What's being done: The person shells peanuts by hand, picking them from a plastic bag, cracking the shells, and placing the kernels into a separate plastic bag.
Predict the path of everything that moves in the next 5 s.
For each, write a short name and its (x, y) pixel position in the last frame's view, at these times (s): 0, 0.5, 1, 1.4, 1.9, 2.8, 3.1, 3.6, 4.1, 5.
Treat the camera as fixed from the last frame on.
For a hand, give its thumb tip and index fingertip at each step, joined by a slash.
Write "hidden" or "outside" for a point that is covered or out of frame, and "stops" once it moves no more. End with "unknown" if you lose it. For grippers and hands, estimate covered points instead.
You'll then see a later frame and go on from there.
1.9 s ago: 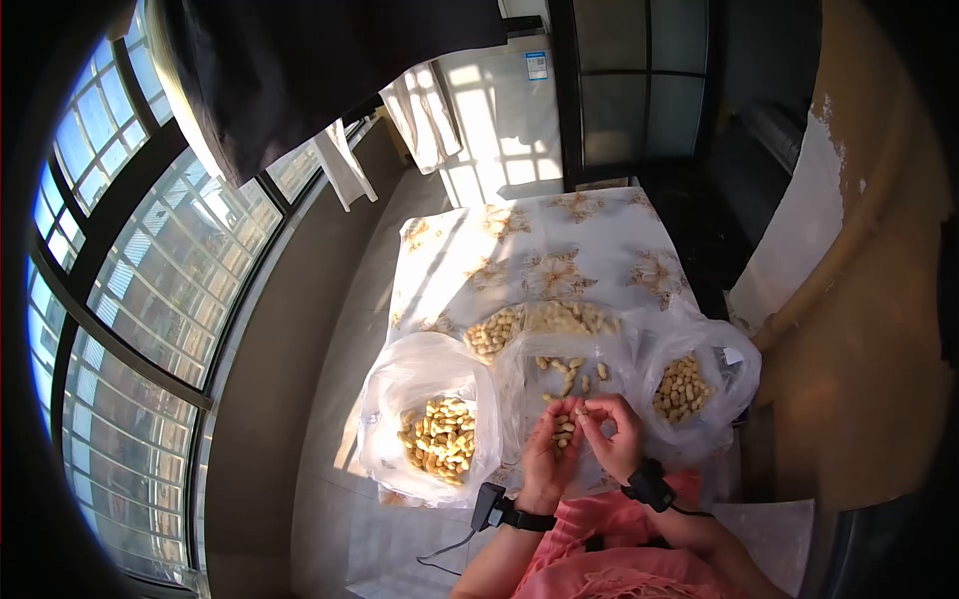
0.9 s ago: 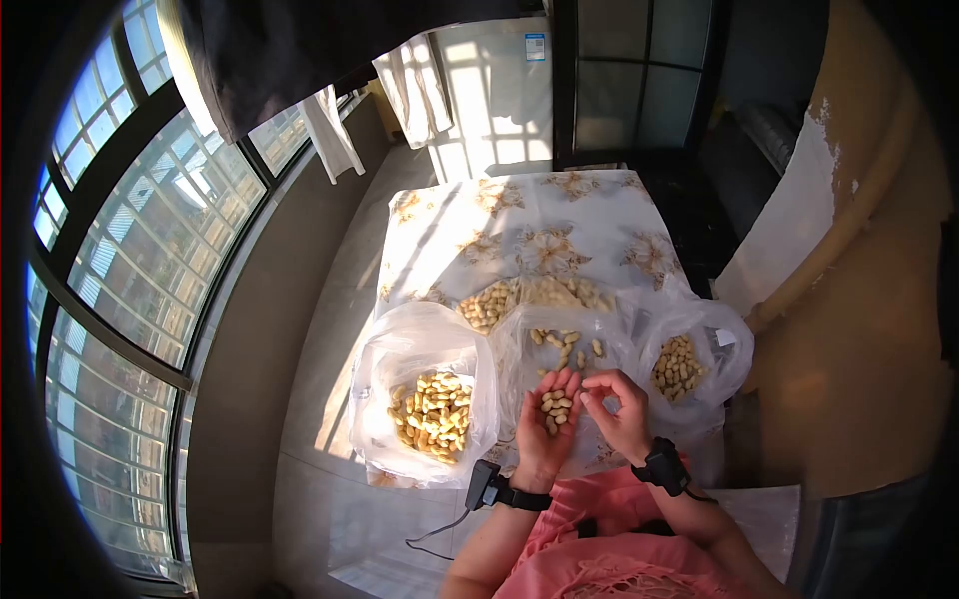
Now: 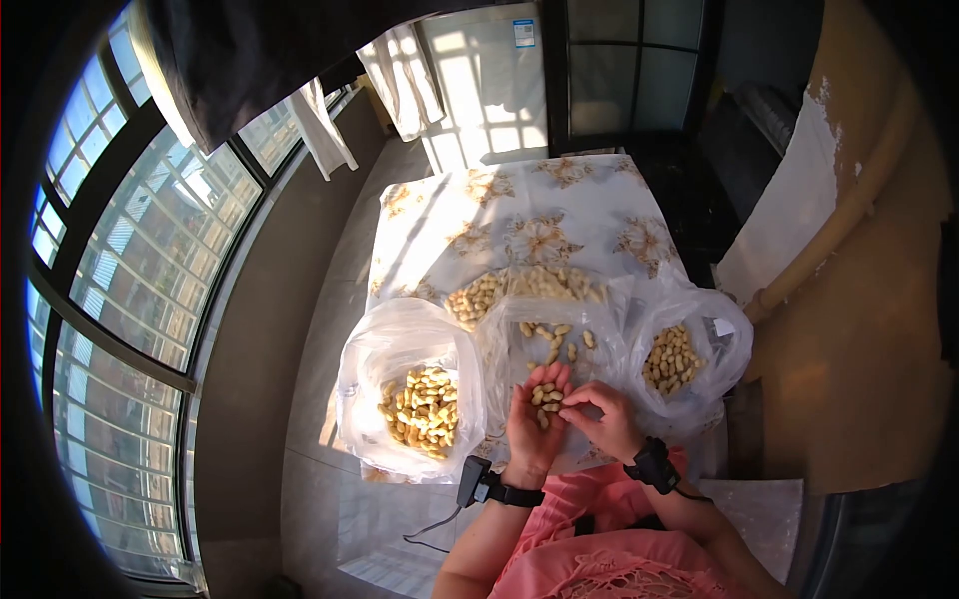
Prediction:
peanut in shell: (559, 407) (578, 391) (579, 389) (574, 396) (576, 393) (577, 391) (577, 393) (576, 392) (574, 394) (439, 394)
left hand: (513, 385)/(544, 366) (546, 390)/(544, 372) (549, 391)/(544, 377) (563, 390)/(558, 382) (562, 391)/(557, 382) (571, 390)/(562, 386) (564, 387)/(562, 386) (563, 388)/(563, 386) (556, 385)/(563, 386) (574, 389)/(571, 388)
right hand: (565, 414)/(570, 403) (582, 399)/(580, 389) (581, 394)/(583, 388) (578, 399)/(585, 396) (578, 401)/(580, 390) (580, 400)/(582, 388) (578, 402)/(583, 392) (579, 396)/(582, 391) (578, 398)/(582, 394) (452, 423)/(449, 404)

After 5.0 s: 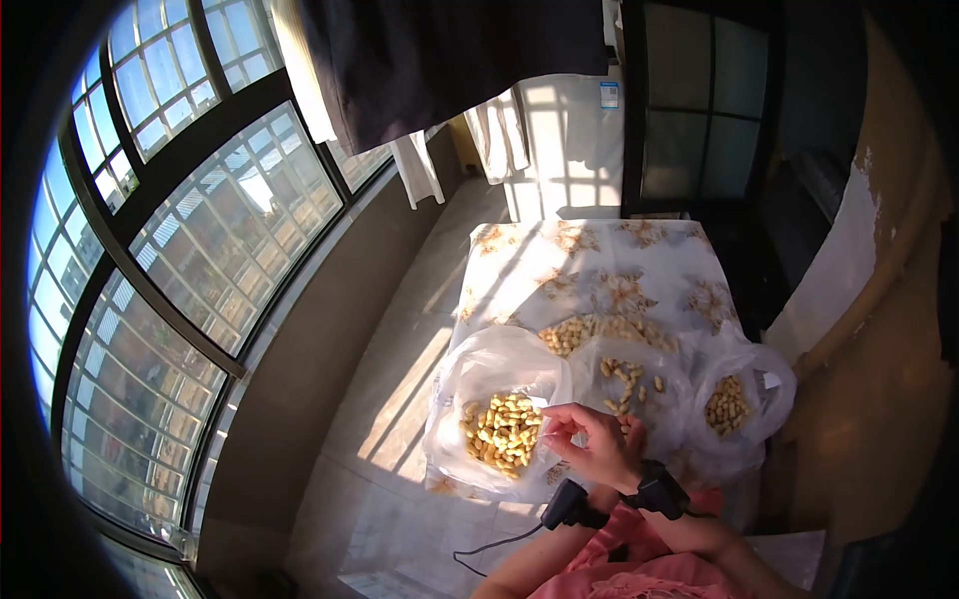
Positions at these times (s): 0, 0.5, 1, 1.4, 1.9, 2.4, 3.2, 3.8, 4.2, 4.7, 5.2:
handful of peanuts: (625, 427) (620, 427) (618, 389) hidden hidden hidden hidden (602, 428) stops
peanut in shell: hidden hidden hidden hidden hidden (652, 405) (629, 413) (619, 417) (627, 419) stops
left hand: (640, 425)/(637, 424) (634, 418)/(633, 418) (635, 374)/(634, 380) (659, 391)/(663, 393) (675, 394)/(685, 397) (660, 397)/(666, 405) (614, 419)/(615, 413) (618, 421)/(617, 413) (622, 422)/(623, 416) stops
right hand: (547, 437)/(547, 419) (608, 482)/(612, 454) (625, 492)/(616, 446) (629, 527)/(595, 493) (668, 557)/(631, 524) (618, 517)/(596, 475) (644, 415)/(646, 403) (642, 415)/(641, 410) (643, 424)/(641, 415) (634, 430)/(634, 419) (636, 429)/(636, 418)

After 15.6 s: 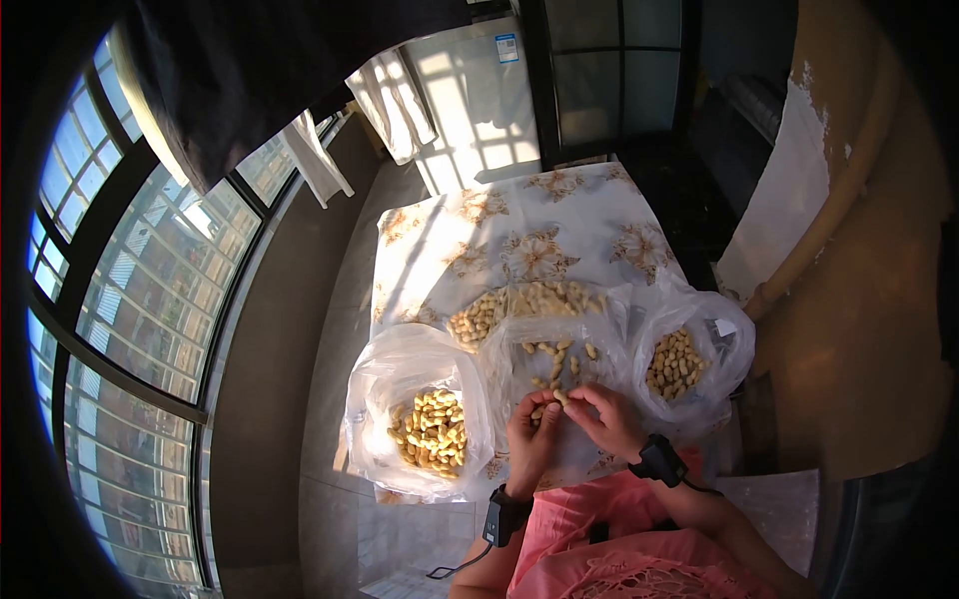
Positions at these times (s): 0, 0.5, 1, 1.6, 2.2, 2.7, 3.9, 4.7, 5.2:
right hand: (569, 407)/(570, 400) (567, 412)/(571, 400) (576, 404)/(578, 391) (437, 467)/(435, 450) (668, 394)/(668, 377) (645, 400)/(647, 378) (651, 379)/(657, 353) (573, 424)/(570, 399) (564, 410)/(562, 402)

